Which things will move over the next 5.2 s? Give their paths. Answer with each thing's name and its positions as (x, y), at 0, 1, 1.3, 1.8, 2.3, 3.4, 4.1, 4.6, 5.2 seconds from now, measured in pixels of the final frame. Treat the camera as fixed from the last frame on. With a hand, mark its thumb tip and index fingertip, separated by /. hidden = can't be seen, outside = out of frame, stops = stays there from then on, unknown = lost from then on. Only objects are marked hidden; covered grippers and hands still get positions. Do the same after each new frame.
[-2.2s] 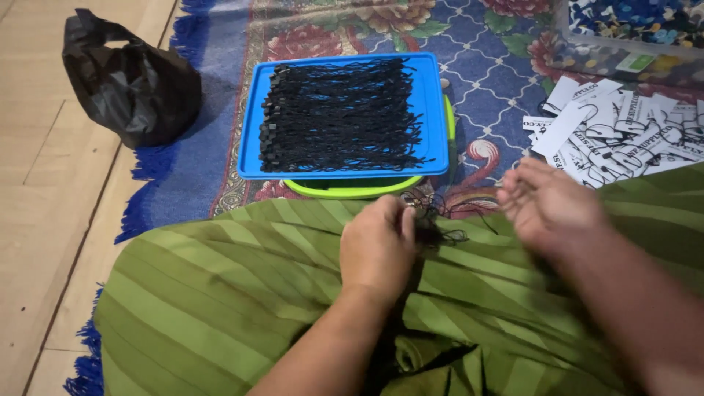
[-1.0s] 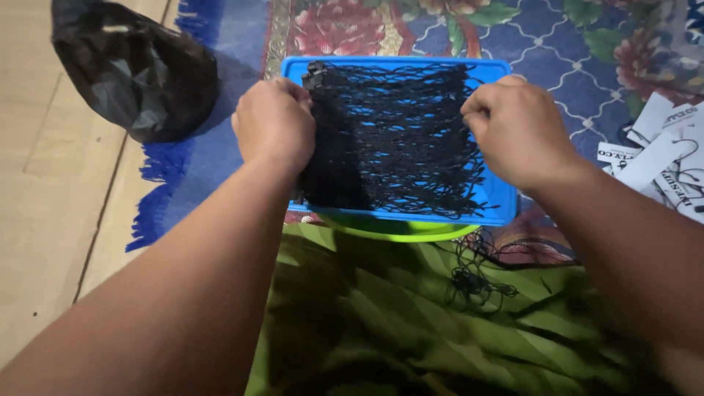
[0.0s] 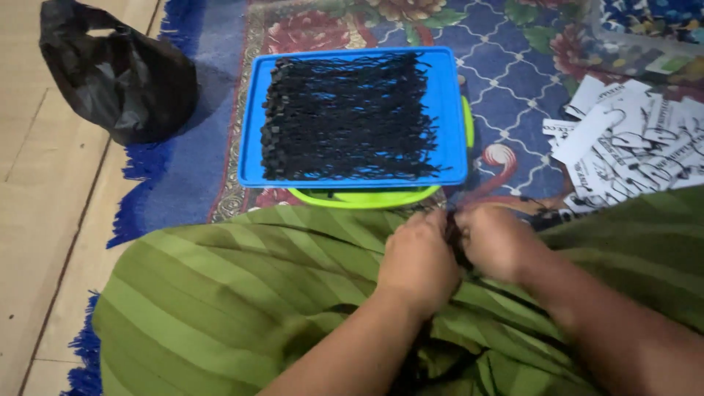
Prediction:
tangled bunch of black strings: (453, 233) (451, 230) (456, 232) (428, 237) (431, 243) (431, 243) (451, 246) (453, 245) (445, 238)
black tag string: hidden (472, 252) (472, 239) (449, 223) (370, 142) (339, 93) hidden hidden hidden
black tag string: hidden hidden hidden hidden hidden hidden hidden (468, 228) (488, 218)
left hand: (445, 249)/(444, 233) (456, 258)/(464, 259) (464, 260)/(457, 259) (399, 227)/(400, 232) (281, 147)/(288, 143) (258, 107)/(262, 97) (431, 241)/(429, 246) (443, 256)/(445, 262) (433, 265)/(444, 263)
right hand: (461, 242)/(462, 245) (492, 256)/(489, 263) (493, 241)/(493, 249) (494, 231)/(494, 241) (457, 147)/(450, 145) (422, 93)/(417, 90) (460, 261)/(463, 251) (499, 210)/(481, 210) (534, 185)/(529, 184)

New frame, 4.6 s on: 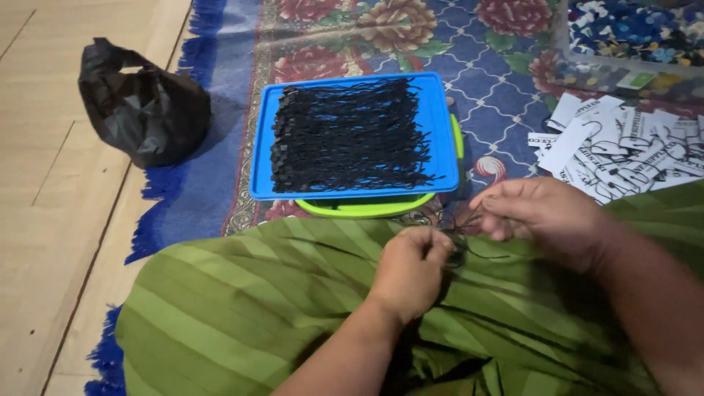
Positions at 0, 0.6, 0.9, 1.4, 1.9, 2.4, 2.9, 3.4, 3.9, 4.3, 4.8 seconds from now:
black tag string: (464, 222) (483, 214) (459, 196) (384, 132) (355, 96) (353, 87) hidden hidden hidden hidden hidden
black tag string: hidden hidden hidden hidden hidden hidden hidden hidden hidden (479, 243) (497, 241)
left hand: (442, 246)/(444, 253) (433, 255)/(443, 254) (409, 211)/(416, 221) (311, 138)/(320, 140) (285, 102)/(293, 101) (291, 95)/(292, 93) (377, 189)/(380, 186) (436, 248)/(439, 232) (462, 272)/(416, 195) (460, 271)/(468, 277) (458, 264)/(450, 287)
right hand: (492, 206)/(476, 207) (524, 184)/(520, 184) (518, 184)/(507, 181) (454, 136)/(450, 135) (422, 100)/(417, 98) (418, 90)/(411, 88) (443, 239)/(443, 227) (452, 236)/(448, 234) (481, 219)/(472, 230) (501, 205)/(487, 207) (546, 171)/(531, 172)

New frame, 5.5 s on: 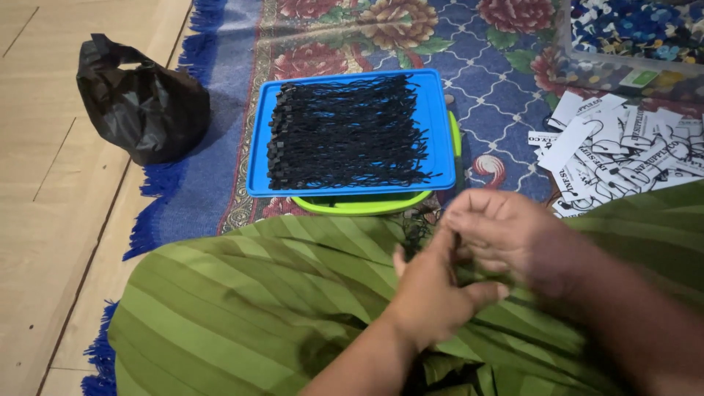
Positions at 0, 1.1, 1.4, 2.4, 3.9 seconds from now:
black tag string: (453, 233) (414, 182) (375, 156) hidden hidden
left hand: (503, 293)/(466, 224) (334, 193)/(341, 191) (295, 158)/(300, 161) (281, 106)/(272, 101) (441, 256)/(438, 279)
right hand: (455, 224)/(449, 235) (498, 188)/(491, 185) (456, 162)/(453, 154) (442, 110)/(433, 104) (472, 260)/(476, 272)

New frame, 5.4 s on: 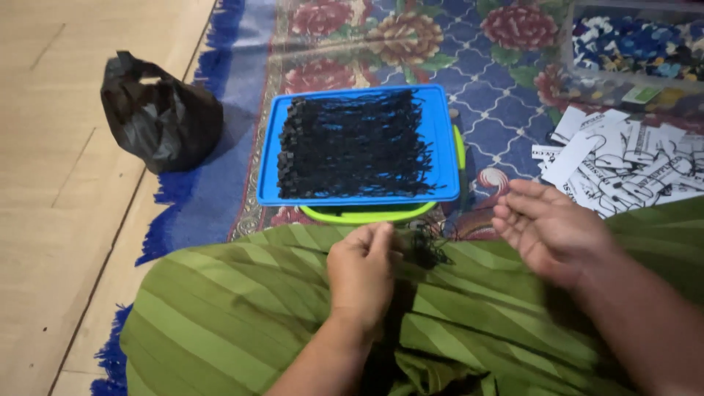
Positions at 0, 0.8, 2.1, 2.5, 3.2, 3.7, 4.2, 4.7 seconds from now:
tangled bunch of black strings: (425, 249) (425, 249) (437, 241) (445, 239) (442, 234) (442, 234) (437, 240) (444, 234)
black tag string: (445, 220) (359, 131) hidden hidden hidden hidden hidden hidden
black tag string: hidden hidden hidden hidden (457, 248) (450, 241) (435, 231) (404, 194)
left hand: (385, 231)/(401, 240) (291, 133)/(291, 137) (409, 226)/(413, 230) (448, 257)/(448, 258) (464, 257)/(463, 266) (449, 252)/(444, 254) (416, 226)/(422, 220) (328, 174)/(327, 166)
right hand: (515, 199)/(512, 184) (432, 132)/(424, 133) (451, 266)/(451, 243) (470, 245)/(465, 252) (475, 253)/(466, 257) (463, 243)/(453, 253) (452, 239)/(444, 246) (478, 204)/(473, 207)

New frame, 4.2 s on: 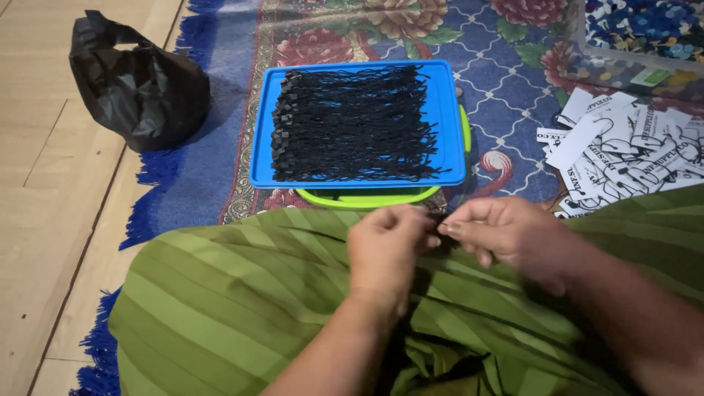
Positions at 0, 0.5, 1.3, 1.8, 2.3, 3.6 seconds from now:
black tag string: (438, 225) (406, 186) (357, 105) hidden hidden hidden
left hand: (419, 220)/(425, 214) (329, 165)/(327, 156) (285, 108)/(286, 110) (363, 147)/(369, 154) (435, 248)/(432, 245) (438, 256)/(431, 228)
right hand: (455, 234)/(446, 241) (482, 198)/(475, 200) (428, 107)/(421, 105) (502, 179)/(496, 193) (447, 250)/(442, 249) (482, 234)/(474, 231)

